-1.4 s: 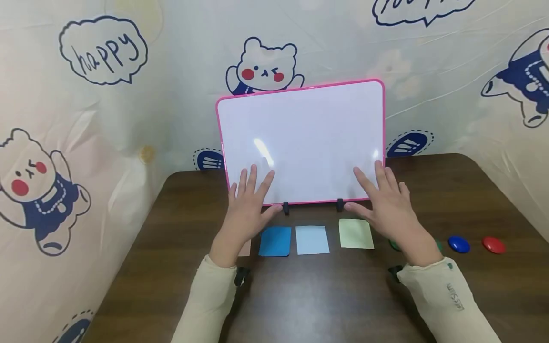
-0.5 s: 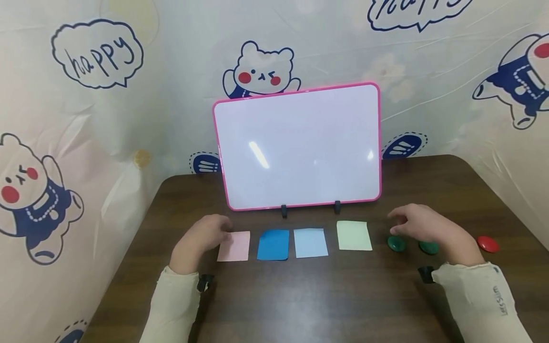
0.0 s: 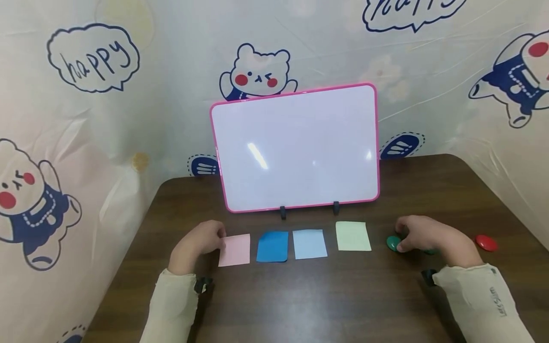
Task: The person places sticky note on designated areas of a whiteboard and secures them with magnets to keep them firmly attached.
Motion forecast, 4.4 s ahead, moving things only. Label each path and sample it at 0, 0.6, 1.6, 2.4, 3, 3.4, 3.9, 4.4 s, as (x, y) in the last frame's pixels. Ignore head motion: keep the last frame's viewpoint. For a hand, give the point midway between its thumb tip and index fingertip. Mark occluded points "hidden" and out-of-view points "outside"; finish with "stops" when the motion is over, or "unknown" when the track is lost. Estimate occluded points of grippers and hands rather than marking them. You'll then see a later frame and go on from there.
pink sticky note: (234, 250) (234, 248) (239, 235) (242, 232) (255, 231) (258, 229) (254, 217) (253, 202)
round green magnet: (395, 243) (393, 243) (389, 231) (382, 227) (394, 239) stops
left hand: (216, 244) (216, 235) (218, 225) (218, 222) (227, 221) (230, 218) (228, 208) (226, 193)
right hand: (389, 241) (386, 245) (382, 235) (372, 228) (384, 238) stops

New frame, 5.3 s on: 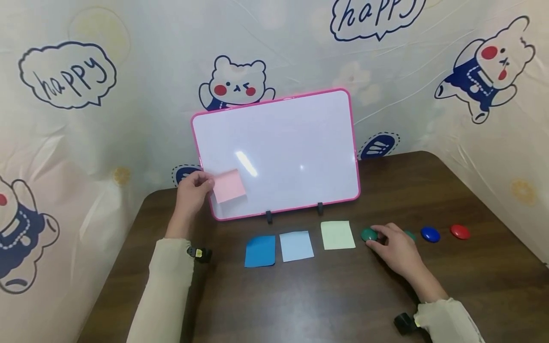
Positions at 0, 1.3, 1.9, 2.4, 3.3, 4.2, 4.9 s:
pink sticky note: (229, 186) (221, 161) (220, 153) stops
left hand: (204, 179) (196, 152) (195, 143) (193, 139) stops

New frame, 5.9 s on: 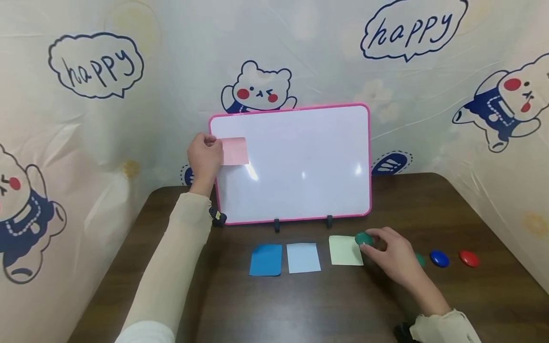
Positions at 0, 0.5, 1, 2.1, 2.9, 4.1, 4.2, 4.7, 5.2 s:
round green magnet: (365, 240) (361, 235) (363, 230) (336, 200) (311, 178) (284, 164) (281, 162) (269, 161) (270, 159)
right hand: (355, 240) (354, 236) (356, 232) (328, 204) (302, 181) (275, 167) (272, 164) (260, 162) (261, 161)

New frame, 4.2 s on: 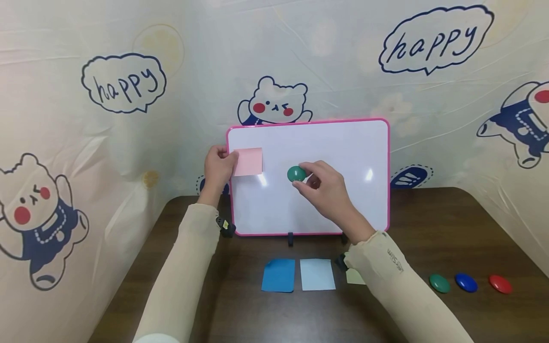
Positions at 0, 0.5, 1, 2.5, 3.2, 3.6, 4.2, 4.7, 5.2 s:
round green magnet: (296, 174) (285, 173) (286, 172) (265, 165) (254, 157) (251, 155) stops
right hand: (287, 176) (276, 174) (277, 173) (255, 166) (244, 158) (242, 156) (240, 152) stops

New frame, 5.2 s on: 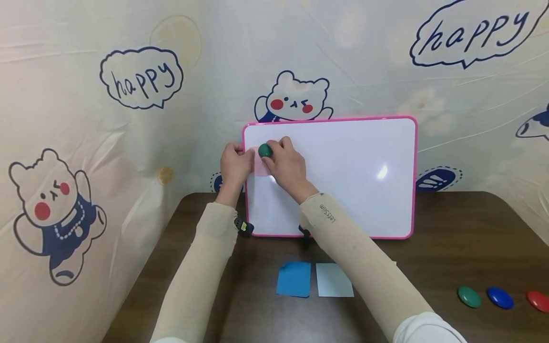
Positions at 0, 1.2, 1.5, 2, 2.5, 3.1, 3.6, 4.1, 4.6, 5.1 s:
left hand: (240, 148) (237, 150) (237, 154) (234, 172) (255, 213) (272, 260) (277, 263) (278, 263) (278, 268) (277, 270)
right hand: (256, 150) (267, 149) (285, 151) (307, 179) (348, 212) (409, 247) (436, 270) (466, 284) (465, 290) (461, 292)

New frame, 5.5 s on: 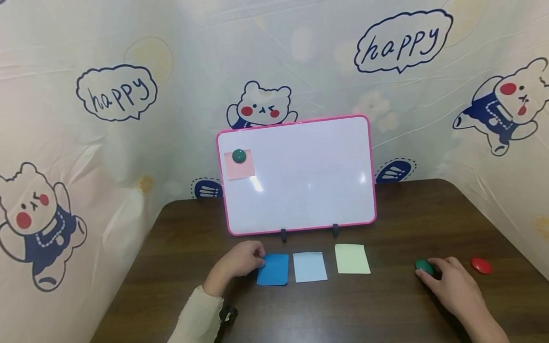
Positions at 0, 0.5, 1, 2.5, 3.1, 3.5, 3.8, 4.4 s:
dark blue sticky note: (273, 270) (272, 270) (273, 267) (274, 242) (277, 214) (278, 199) (280, 196) (282, 188)
left hand: (256, 262) (257, 260) (257, 256) (257, 229) (257, 203) (258, 187) (261, 183) (260, 176)

